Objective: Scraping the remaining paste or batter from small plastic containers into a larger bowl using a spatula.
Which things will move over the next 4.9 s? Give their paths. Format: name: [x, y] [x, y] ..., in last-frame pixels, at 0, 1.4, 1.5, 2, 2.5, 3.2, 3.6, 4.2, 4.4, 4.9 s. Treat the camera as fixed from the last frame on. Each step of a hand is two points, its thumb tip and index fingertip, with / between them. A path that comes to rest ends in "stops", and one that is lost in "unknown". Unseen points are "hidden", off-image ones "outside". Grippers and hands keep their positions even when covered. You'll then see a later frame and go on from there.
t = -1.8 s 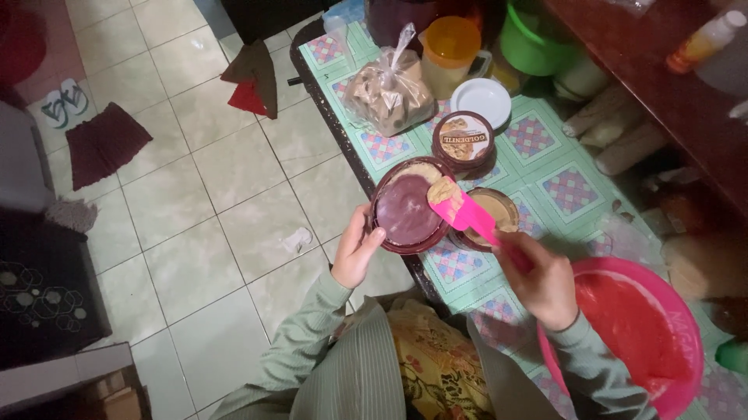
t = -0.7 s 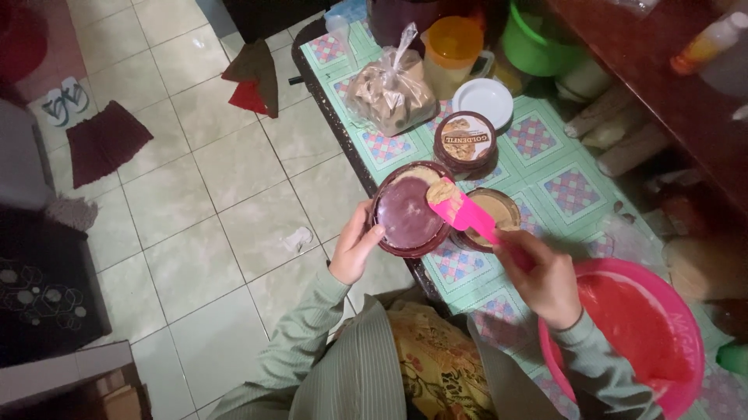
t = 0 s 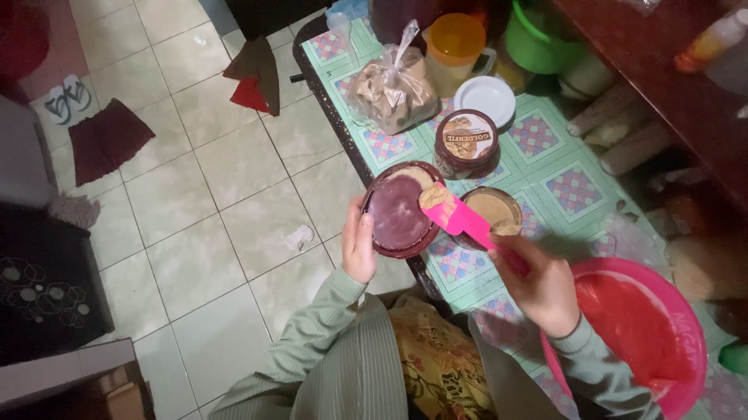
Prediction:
maroon plastic lid: [403, 210] [418, 241] [419, 235] [410, 224] [407, 218] [396, 233] [370, 278] [368, 332] [369, 338] [370, 340]
pink spatula: [477, 228] [470, 236] [471, 237] [482, 243] [532, 233] [512, 233] [517, 242] [517, 258] [520, 262] [531, 273]
left hand: [367, 213]/[377, 198] [397, 216]/[413, 212] [389, 207]/[406, 204] [374, 208]/[389, 197] [367, 200]/[383, 193] [359, 219]/[372, 209] [328, 271]/[329, 252] [324, 335]/[326, 313] [327, 342]/[330, 319] [327, 345]/[329, 323]
right hand: [487, 254]/[489, 242] [494, 260]/[488, 250] [496, 261]/[491, 251] [506, 268]/[502, 253] [547, 264]/[549, 245] [529, 250]/[522, 245] [533, 269]/[524, 248] [522, 285]/[515, 260] [528, 289]/[521, 266] [544, 300]/[533, 275]

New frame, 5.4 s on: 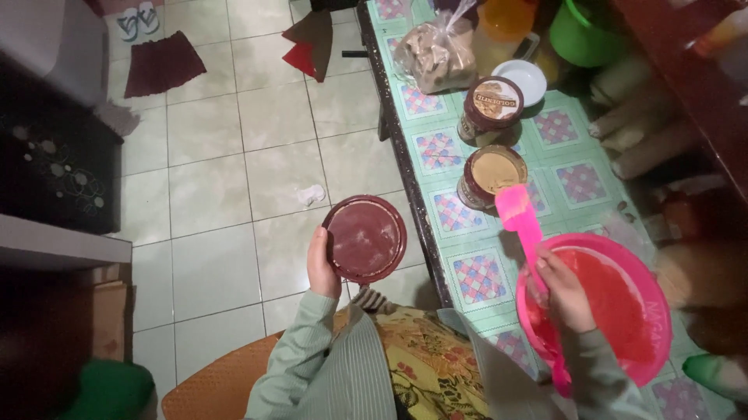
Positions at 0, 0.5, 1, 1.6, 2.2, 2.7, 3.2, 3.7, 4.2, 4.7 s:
maroon plastic lid: [365, 239] [375, 238] [380, 237] [378, 237] [375, 242] [381, 248] [380, 252] [379, 256] [382, 262] [382, 262]
pink spatula: [529, 236] [483, 243] [454, 263] [485, 244] [475, 255] [464, 271] [469, 272] [468, 273] [468, 279] [473, 275]
left hand: [327, 225]/[333, 215] [330, 228]/[350, 225] [336, 232]/[355, 222] [322, 235]/[343, 214] [315, 248]/[338, 223] [320, 268]/[344, 239] [324, 278]/[342, 245] [323, 280]/[341, 247] [327, 284]/[345, 249] [330, 273]/[353, 242]
right hand: [541, 265]/[538, 252] [503, 277]/[489, 259] [480, 291]/[468, 274] [499, 285]/[497, 264] [501, 292]/[487, 283] [492, 302]/[477, 285] [502, 303]/[487, 288] [502, 306]/[485, 291] [503, 314]/[487, 294] [518, 304]/[498, 286]

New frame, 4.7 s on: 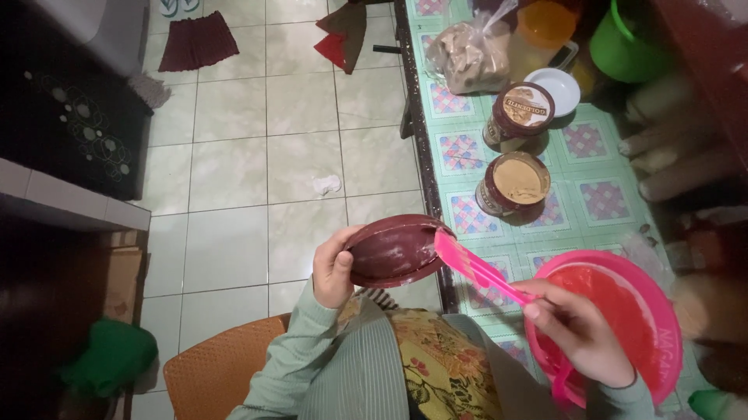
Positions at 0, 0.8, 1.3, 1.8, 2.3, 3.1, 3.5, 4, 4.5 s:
maroon plastic lid: [397, 251] [398, 240] [400, 240] [398, 239] [400, 236] [399, 238] [399, 241] [400, 238] [398, 232]
pink spatula: [486, 275] [475, 258] [484, 251] [482, 244] [473, 251] [478, 242] [476, 243] [469, 237] [475, 244]
left hand: [345, 254]/[370, 228] [349, 232]/[372, 212] [357, 233]/[379, 215] [364, 228]/[386, 208] [362, 221]/[381, 207] [378, 224]/[396, 209] [386, 223]/[402, 215] [381, 215]/[399, 206] [371, 208]/[389, 203]
right hand: [529, 309]/[510, 289] [515, 295]/[501, 271] [524, 281]/[508, 261] [520, 275]/[505, 249] [507, 283]/[497, 259] [519, 272]/[500, 247] [518, 266]/[500, 247] [504, 266]/[493, 243] [503, 273]/[495, 250]

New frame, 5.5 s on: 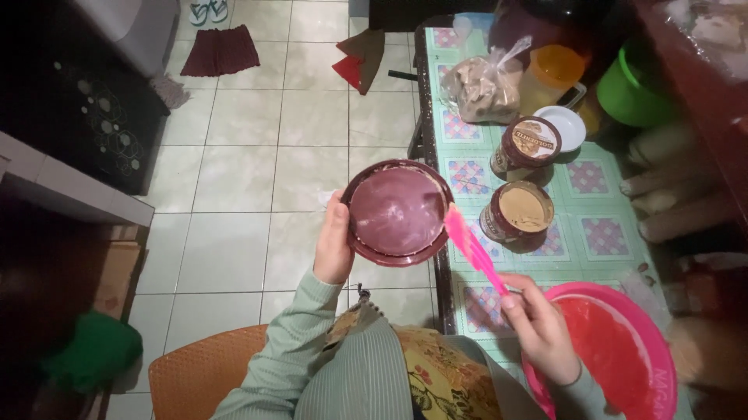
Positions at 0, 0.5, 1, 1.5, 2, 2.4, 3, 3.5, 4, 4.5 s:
maroon plastic lid: [397, 212] [379, 202] [379, 206] [378, 192] [366, 195] [372, 189] [417, 202] [463, 211] [465, 195] [445, 193]
pink spatula: [484, 264] [464, 241] [467, 240] [461, 239] [447, 244] [449, 233] [522, 217] [575, 256] [557, 256] [557, 245]
left hand: [341, 203]/[364, 192] [320, 218]/[339, 198] [313, 231]/[331, 203] [318, 219]/[332, 195] [311, 233]/[312, 200] [320, 225]/[318, 194] [373, 195]/[385, 196] [439, 201]/[434, 210] [457, 206]/[437, 209] [479, 217]/[483, 227]
right hand: [505, 301]/[495, 281] [490, 281]/[482, 258] [495, 283]/[486, 261] [481, 276]/[478, 251] [469, 288]/[457, 266] [470, 274]/[461, 256] [521, 250]/[525, 236] [567, 284]/[571, 276] [561, 277]/[544, 269] [561, 260]/[556, 260]

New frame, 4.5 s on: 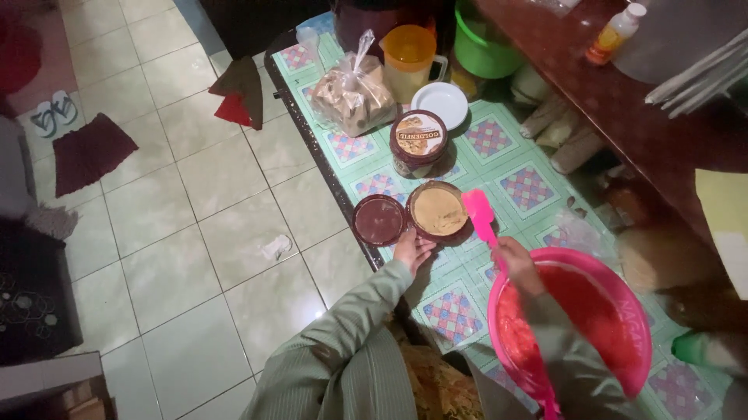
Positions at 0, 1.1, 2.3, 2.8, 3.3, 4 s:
pink spatula: [487, 233] [459, 217] [469, 237] [478, 241] [471, 254] [479, 255]
open maroon tub of tan paste: [438, 212] [422, 245] [418, 265] stops
left hand: [411, 226]/[420, 232] [391, 234]/[394, 243] [392, 273]/[396, 277] stops
right hand: [497, 247]/[494, 248] [466, 221]/[471, 220] [474, 238]/[478, 231] [485, 244]/[492, 242] [476, 260]/[482, 254] [488, 259]/[493, 252]

